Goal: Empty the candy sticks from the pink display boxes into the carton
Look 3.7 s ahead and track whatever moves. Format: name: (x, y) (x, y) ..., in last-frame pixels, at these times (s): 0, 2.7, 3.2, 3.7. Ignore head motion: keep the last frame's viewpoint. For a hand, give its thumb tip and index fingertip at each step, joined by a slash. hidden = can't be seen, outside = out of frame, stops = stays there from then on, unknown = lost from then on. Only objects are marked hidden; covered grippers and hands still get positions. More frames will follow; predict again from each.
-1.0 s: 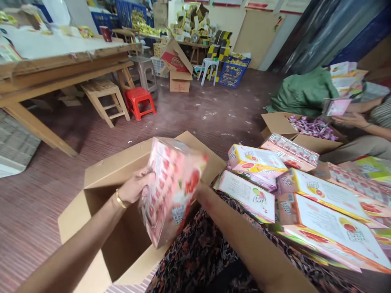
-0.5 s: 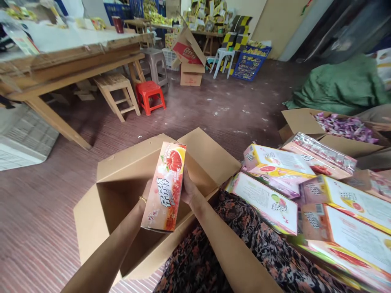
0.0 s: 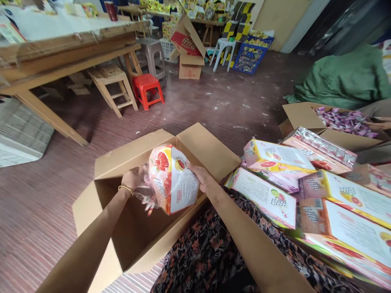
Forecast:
pink candy display box: (173, 179) hidden (186, 172) (207, 168)
clear plastic wrap: (145, 189) (150, 181) (153, 169) (151, 187)
left hand: (145, 166)/(140, 176) (150, 196)/(154, 190) (157, 181)/(163, 172) (145, 202)/(135, 208)

